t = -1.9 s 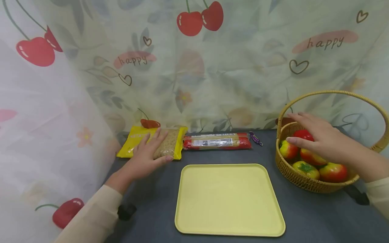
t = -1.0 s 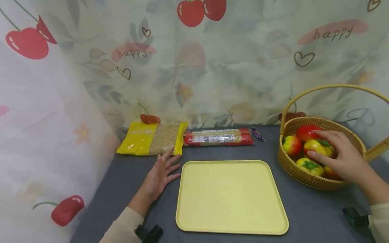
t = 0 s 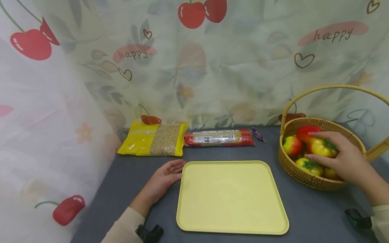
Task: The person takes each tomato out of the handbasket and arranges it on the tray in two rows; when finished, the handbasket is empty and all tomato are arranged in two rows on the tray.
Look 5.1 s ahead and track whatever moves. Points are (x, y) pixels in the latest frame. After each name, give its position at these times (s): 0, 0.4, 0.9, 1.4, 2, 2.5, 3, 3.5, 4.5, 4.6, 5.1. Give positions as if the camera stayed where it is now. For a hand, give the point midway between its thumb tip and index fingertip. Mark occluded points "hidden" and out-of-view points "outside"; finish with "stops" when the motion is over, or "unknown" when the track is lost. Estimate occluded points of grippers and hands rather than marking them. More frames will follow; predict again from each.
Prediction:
yellow-red tomato with green stem: (323, 147) (305, 142) (272, 152) (237, 161) (209, 167) (193, 169) stops
right hand: (305, 146) (294, 142) (262, 152) (232, 161) (205, 166) (189, 167) (189, 167) (202, 161) (255, 146) (263, 144) (294, 134)

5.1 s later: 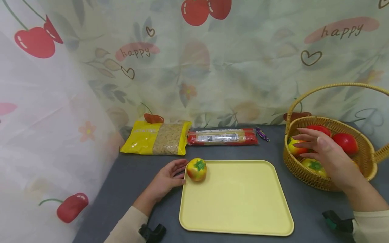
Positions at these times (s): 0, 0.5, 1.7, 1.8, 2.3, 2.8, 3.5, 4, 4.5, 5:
yellow-red tomato with green stem: (314, 167) (314, 167) (312, 162) (311, 162) (310, 156) (308, 155) (295, 153) (274, 159) (252, 165) (233, 165)
right hand: (300, 134) (315, 132) (294, 155) (295, 153) (302, 148) (302, 147) (290, 148) (269, 155) (247, 162) (229, 162)

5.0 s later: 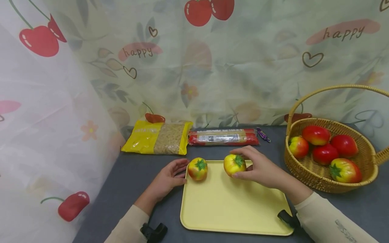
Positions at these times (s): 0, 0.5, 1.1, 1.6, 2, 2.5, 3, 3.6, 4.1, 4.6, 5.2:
yellow-red tomato with green stem: (235, 165) (222, 168) (217, 167) stops
right hand: (230, 162) (219, 165) (213, 163) (213, 163) (218, 160) (235, 148) (260, 135) (294, 122) (306, 124) (293, 131) (291, 144)

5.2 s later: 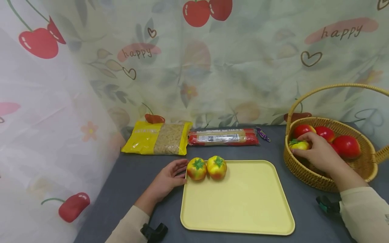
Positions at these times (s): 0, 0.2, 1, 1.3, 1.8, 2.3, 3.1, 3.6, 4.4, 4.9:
yellow-red tomato with green stem: (300, 146) (300, 144) (300, 130) (290, 131) (266, 143) (248, 155) (238, 166) (234, 166) stops
right hand: (291, 143) (292, 140) (294, 127) (286, 128) (262, 141) (244, 152) (233, 163) (233, 162) (251, 145) (280, 133)

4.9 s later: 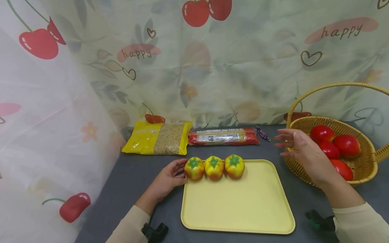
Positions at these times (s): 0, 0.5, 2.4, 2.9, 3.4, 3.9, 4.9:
yellow-red tomato with green stem: (309, 163) (309, 163) (307, 144) (302, 141) (292, 145) (275, 152) (258, 166)
right hand: (280, 132) (308, 128) (299, 140) (297, 137) (286, 141) (271, 148) (254, 161)

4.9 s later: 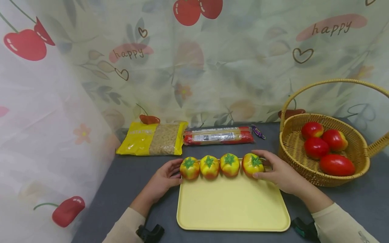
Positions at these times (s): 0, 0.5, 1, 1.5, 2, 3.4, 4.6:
red tomato: (316, 148) (316, 148) (316, 148) (316, 148) (316, 148) (316, 148) (305, 152)
right hand: (249, 160) (249, 158) (255, 151) (274, 136) (293, 126) (315, 133) (298, 146)

